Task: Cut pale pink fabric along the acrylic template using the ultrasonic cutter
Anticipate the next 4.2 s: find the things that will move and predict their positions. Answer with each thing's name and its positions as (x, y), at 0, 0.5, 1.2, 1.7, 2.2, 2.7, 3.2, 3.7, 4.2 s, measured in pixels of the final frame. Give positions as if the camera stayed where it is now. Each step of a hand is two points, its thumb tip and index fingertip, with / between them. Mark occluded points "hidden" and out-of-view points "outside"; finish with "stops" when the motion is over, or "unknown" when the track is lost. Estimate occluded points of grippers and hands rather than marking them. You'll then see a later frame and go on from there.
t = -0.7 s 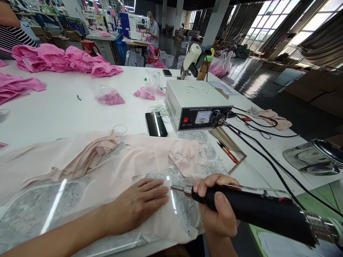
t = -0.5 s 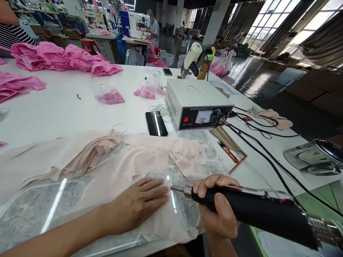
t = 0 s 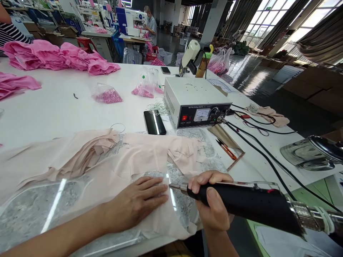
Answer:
black handheld ultrasonic cutter: (244, 201) (256, 215) (272, 228) (295, 255) (296, 256) (271, 239) outside outside outside
pale pink fabric piece: (119, 186) (117, 185) (117, 185) (119, 194) (117, 195) (115, 196) (108, 194) stops
left hand: (157, 204)/(168, 198) (156, 205)/(169, 201) (155, 204)/(169, 199) (158, 219)/(170, 212) (159, 221)/(170, 214) (160, 223)/(170, 214) (153, 211)/(165, 203) (148, 212)/(164, 206) (154, 224)/(165, 212)
right hand: (211, 186)/(212, 185) (221, 197)/(221, 192) (233, 209)/(230, 201) (252, 236)/(246, 225) (250, 230)/(243, 219) (230, 216)/(229, 209) (268, 240)/(261, 226) (267, 247)/(259, 232) (268, 246)/(260, 231)

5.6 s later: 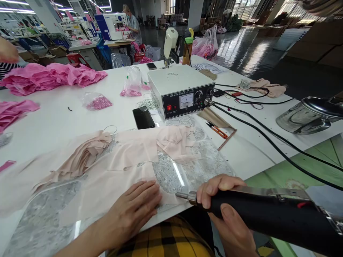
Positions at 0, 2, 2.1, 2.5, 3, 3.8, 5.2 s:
black handheld ultrasonic cutter: (263, 211) (230, 202) (230, 203) (230, 203) (230, 205) (222, 198) hidden
pale pink fabric piece: (110, 190) (113, 194) (113, 194) (111, 193) (113, 194) (111, 193) (108, 200)
left hand: (152, 208)/(163, 196) (174, 221)/(174, 197) (174, 221)/(174, 197) (173, 220)/(174, 197) (174, 222)/(174, 197) (173, 222)/(174, 196) (74, 205)/(85, 198)
right hand: (227, 201)/(225, 191) (204, 197)/(203, 191) (201, 196)/(202, 193) (198, 195)/(199, 192) (201, 194)/(201, 193) (189, 189)/(191, 184) unknown

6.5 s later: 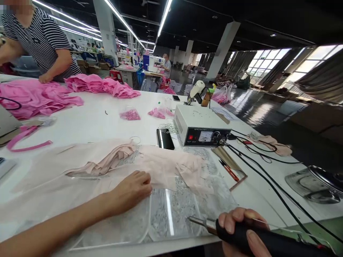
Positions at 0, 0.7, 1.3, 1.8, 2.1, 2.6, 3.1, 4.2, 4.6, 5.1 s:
black handheld ultrasonic cutter: (257, 240) (267, 245) (270, 236) (257, 220) (254, 214) (258, 213) (255, 208) (251, 203) (249, 201) (253, 204)
pale pink fabric piece: (99, 196) (107, 200) (114, 191) (115, 189) (117, 187) (122, 183) stops
left hand: (151, 185)/(146, 191) (160, 237)/(174, 215) (160, 211)/(171, 201) (158, 212)/(175, 200) (164, 207)/(180, 198) (163, 207)/(179, 199) (164, 206)/(180, 199) (164, 206)/(178, 200) stops
right hand: (252, 230)/(250, 224) (258, 230)/(255, 222) (242, 214)/(241, 206) (233, 204)/(233, 195) (233, 201)/(234, 193) (233, 198)/(233, 191) (232, 194)/(231, 187) (227, 189)/(228, 183) (226, 190)/(227, 183) (229, 191)/(229, 187)

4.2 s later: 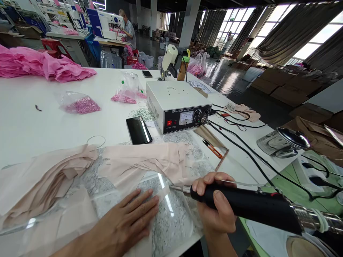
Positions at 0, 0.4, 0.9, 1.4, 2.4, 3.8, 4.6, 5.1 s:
black handheld ultrasonic cutter: (248, 206) (245, 204) (251, 208) (248, 206) (237, 204) (230, 213) (247, 210) (257, 222)
pale pink fabric piece: (75, 225) (75, 226) (76, 226) (74, 226) (62, 233) (60, 232) outside outside
left hand: (146, 224)/(163, 209) (146, 223)/(163, 210) (146, 225)/(162, 211) (147, 224)/(163, 210) (149, 226)/(161, 211) (151, 229)/(161, 212) outside/(133, 237) (130, 254)/(142, 225)
right hand: (217, 190)/(217, 181) (217, 191)/(216, 182) (220, 194)/(219, 187) (215, 192)/(215, 190) (206, 189)/(207, 185) (199, 202)/(200, 198) (207, 197)/(208, 193) (215, 212)/(213, 203)

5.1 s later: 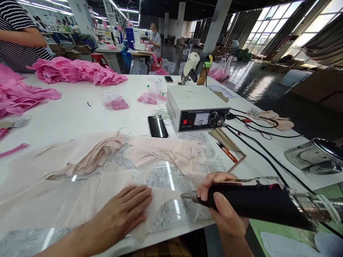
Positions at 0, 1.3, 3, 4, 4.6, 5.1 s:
black handheld ultrasonic cutter: (253, 201) (258, 213) (242, 202) (261, 218) (261, 219) hidden
pale pink fabric piece: (94, 200) (105, 196) (106, 196) (110, 195) (105, 193) (107, 194)
left hand: (144, 213)/(154, 197) (158, 216)/(165, 198) (178, 244)/(183, 202) (173, 225)/(168, 204) (168, 223)/(168, 203) (174, 238)/(177, 204)
right hand: (216, 189)/(215, 184) (237, 213)/(234, 204) (222, 200)/(220, 194) (238, 214)/(235, 207) (239, 217)/(236, 210) unknown

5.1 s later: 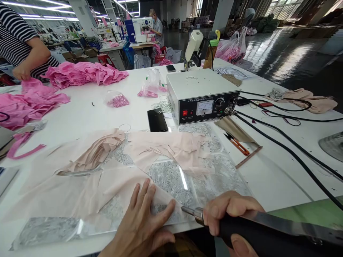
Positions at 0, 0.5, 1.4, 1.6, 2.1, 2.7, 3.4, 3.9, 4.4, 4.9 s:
black handheld ultrasonic cutter: hidden hidden (228, 209) (224, 206) (222, 204) (205, 199) (208, 209) (210, 205) (210, 210) (222, 218)
pale pink fabric piece: (105, 190) (103, 191) (100, 191) (100, 190) (100, 191) (96, 191) (94, 191) (97, 191) stops
left hand: (172, 234)/(175, 201) (173, 239)/(176, 202) (178, 243)/(177, 200) (179, 243)/(176, 201) (177, 242)/(177, 202) (178, 243)/(174, 201) (178, 242)/(172, 202) (174, 239)/(172, 202) (177, 241)/(172, 202) (173, 235)/(171, 199)

